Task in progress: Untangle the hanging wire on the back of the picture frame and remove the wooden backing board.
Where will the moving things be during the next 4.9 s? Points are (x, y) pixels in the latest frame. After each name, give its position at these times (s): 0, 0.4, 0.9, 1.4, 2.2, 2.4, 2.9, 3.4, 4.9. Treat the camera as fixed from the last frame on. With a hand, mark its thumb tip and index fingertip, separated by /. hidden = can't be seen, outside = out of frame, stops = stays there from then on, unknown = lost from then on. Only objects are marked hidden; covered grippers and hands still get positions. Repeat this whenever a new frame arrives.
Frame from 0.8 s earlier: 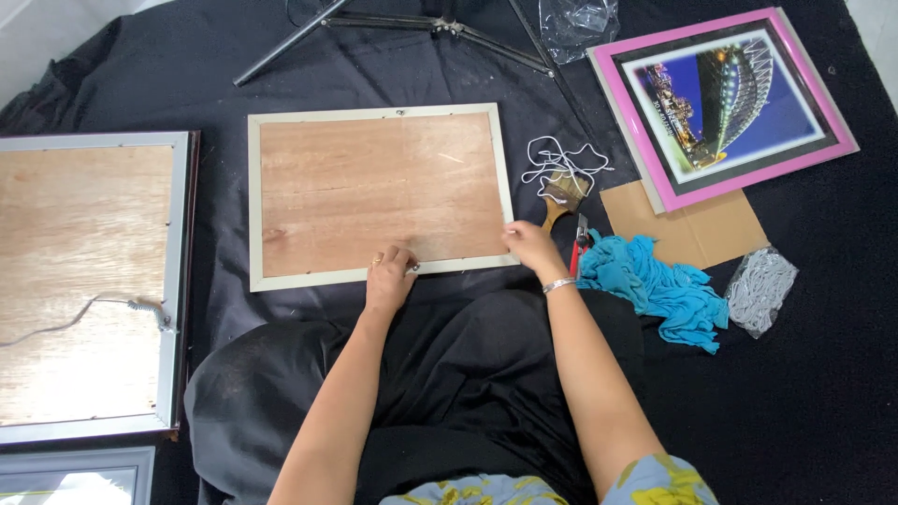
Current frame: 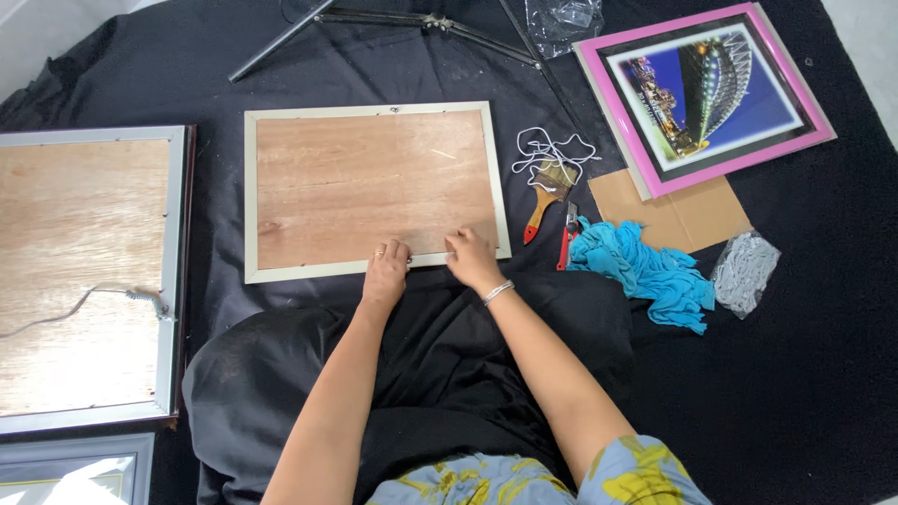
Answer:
brown wooden backing board: (375, 189) (375, 189) (375, 189) (375, 189) (383, 182) (382, 179) (387, 176) (412, 128) (183, 144)
left hand: (406, 272)/(405, 258) (408, 270)/(407, 258) (420, 271)/(411, 230) (422, 271)/(411, 230) (350, 232)/(328, 226) (314, 249)/(290, 262) (291, 245)/(285, 258) (225, 247)/(272, 227) (137, 280)/(166, 261)
right hand: (444, 251)/(445, 235) (501, 230)/(509, 220) (491, 236)/(499, 235) (492, 230)/(497, 235) (492, 203)/(489, 203) (494, 205)/(490, 200) (507, 200)/(499, 201) (566, 180)/(547, 179) (399, 242)/(395, 243)

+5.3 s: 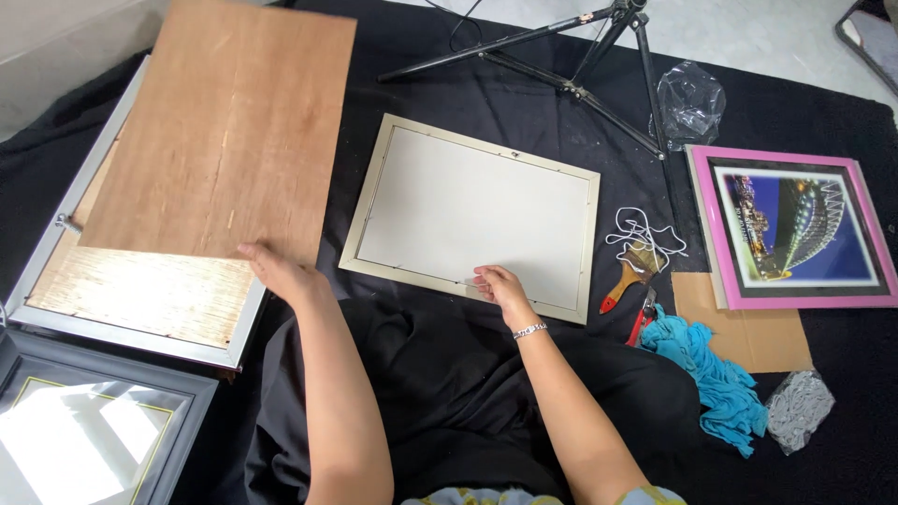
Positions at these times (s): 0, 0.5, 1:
brown wooden backing board: (224, 133) (229, 139) (242, 144)
left hand: (236, 239)/(253, 236) (262, 222)/(237, 258) (383, 245)/(357, 216)
right hand: (482, 270)/(475, 268) (542, 264)/(534, 260) (587, 286)/(595, 286)

